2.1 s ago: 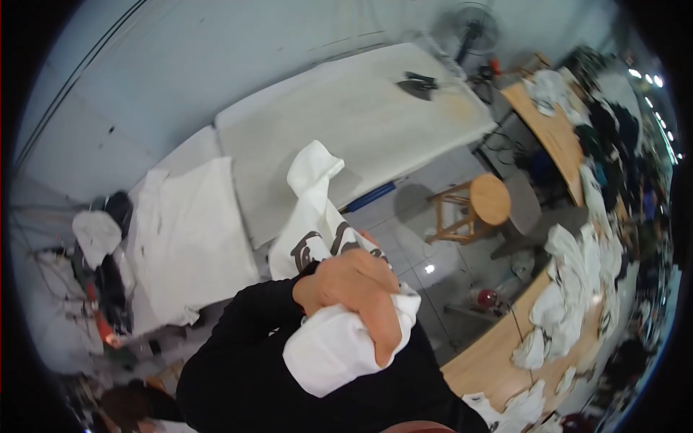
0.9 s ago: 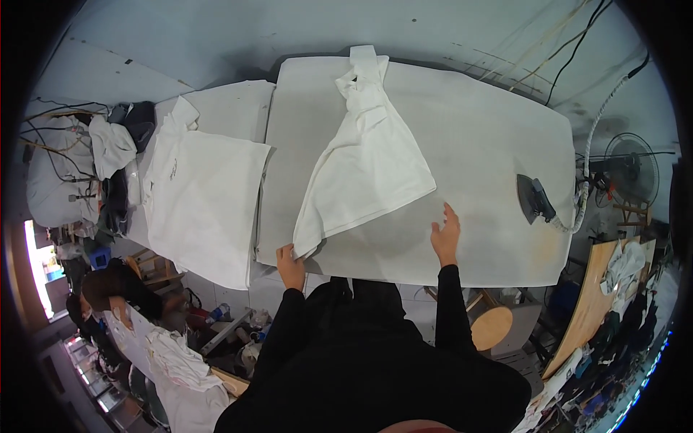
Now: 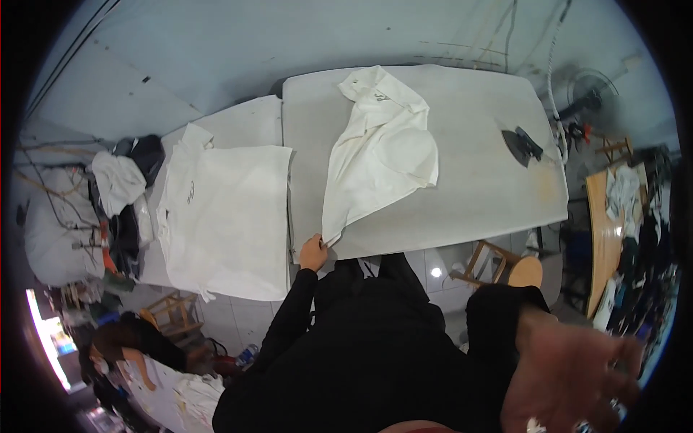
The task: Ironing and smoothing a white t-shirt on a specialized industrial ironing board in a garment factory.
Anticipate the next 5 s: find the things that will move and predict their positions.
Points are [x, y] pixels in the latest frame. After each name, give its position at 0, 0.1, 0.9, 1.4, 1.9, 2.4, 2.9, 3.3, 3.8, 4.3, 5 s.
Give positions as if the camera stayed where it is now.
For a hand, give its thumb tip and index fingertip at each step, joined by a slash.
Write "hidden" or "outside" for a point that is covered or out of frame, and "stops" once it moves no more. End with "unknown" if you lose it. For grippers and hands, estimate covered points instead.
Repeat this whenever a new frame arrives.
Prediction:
white printed t-shirt: [381, 149] [381, 146] [382, 151] [395, 115] [415, 127] [430, 50] [405, 105] [403, 144] [404, 161] [407, 170] [428, 92]
left hand: [326, 243]/[321, 241] [327, 242]/[322, 238] [329, 246]/[324, 245] [236, 173]/[229, 167] outside outside [303, 155]/[297, 159] [319, 206]/[316, 206] [318, 231]/[317, 226] [330, 236]/[319, 232] [243, 113]/[244, 113]

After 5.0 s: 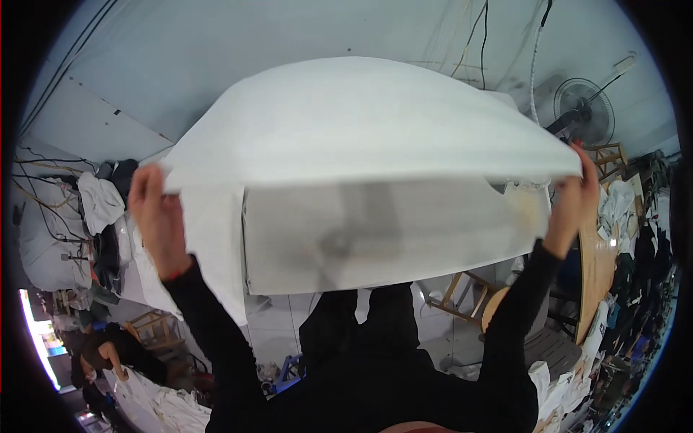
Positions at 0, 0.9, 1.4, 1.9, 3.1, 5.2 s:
white printed t-shirt: [363, 121] [361, 91] [369, 137] [363, 190] [360, 203] [438, 211]
left hand: [152, 174]/[155, 173] [156, 29]/[159, 35] [248, 206]/[250, 206] [284, 266]/[283, 264] [326, 278]/[317, 260] [240, 29]/[255, 11]
right hand: [572, 167]/[573, 148] [553, 22]/[548, 16] [491, 181]/[491, 174] [461, 253]/[460, 243] [459, 257]/[454, 247] [625, 318]/[624, 307]

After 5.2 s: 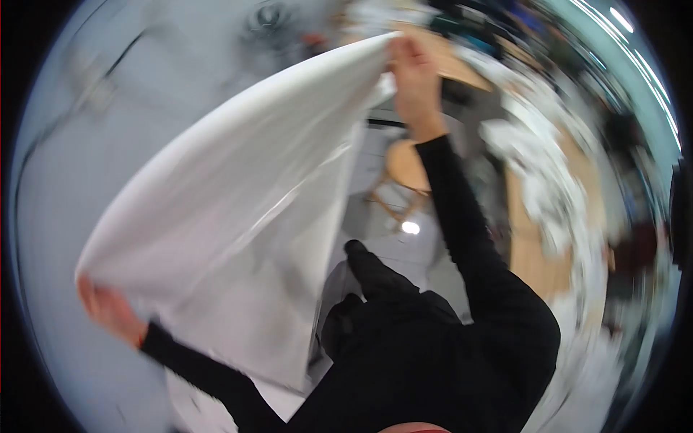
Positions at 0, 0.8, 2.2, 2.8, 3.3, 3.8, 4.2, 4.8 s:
white printed t-shirt: [254, 216] [584, 306] [578, 276] [581, 276] [581, 277] [580, 275] [579, 273] [589, 269]
left hand: [89, 287]/[83, 273] [555, 170]/[554, 163] [589, 222]/[588, 219] [574, 227]/[570, 224] [573, 228]/[570, 224] [570, 223]/[569, 222] [572, 272]/[581, 273] [562, 276]/[572, 276]
right hand: [397, 41]/[386, 42] [598, 388]/[598, 388] [593, 317]/[593, 319] [579, 325]/[577, 331] [572, 327]/[570, 331] [568, 333]/[565, 338] [566, 333]/[565, 337] [588, 301]/[594, 296]

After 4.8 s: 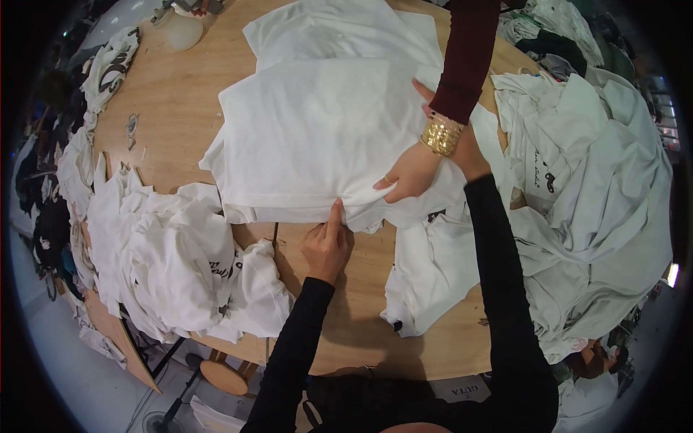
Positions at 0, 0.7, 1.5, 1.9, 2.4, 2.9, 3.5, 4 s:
white printed t-shirt: [182, 258] [182, 258] [183, 405] outside outside outside outside outside
left hand: [338, 223]/[343, 198] [327, 254]/[309, 233] outside/[183, 432] outside outside outside outside outside
right hand: [430, 114]/[424, 91] [503, 225]/[508, 209] [448, 365]/[448, 351] outside outside outside outside/[278, 432] outside

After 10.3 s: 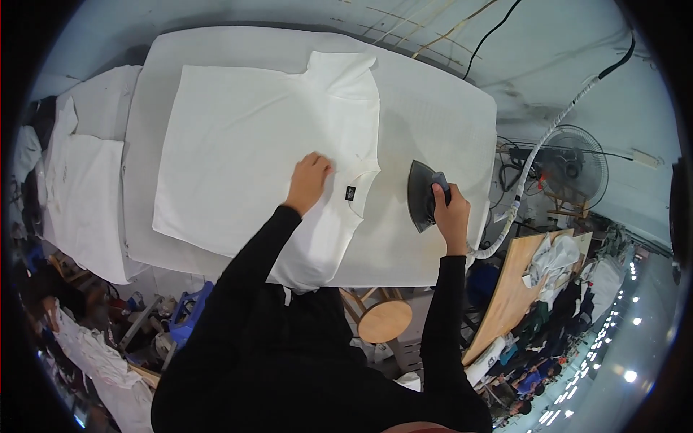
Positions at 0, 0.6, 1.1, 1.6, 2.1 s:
dark steam iron: [427, 195] [423, 179] [358, 160] [363, 167] [370, 191]
left hand: [326, 170]/[325, 168] [355, 158]/[354, 155] [229, 234]/[225, 235] [208, 322]/[204, 331] [188, 245]/[194, 243]
right hand: [435, 181]/[440, 187] [438, 167]/[442, 176] [360, 147]/[373, 147] [363, 159]/[376, 151] [333, 243]/[333, 237]

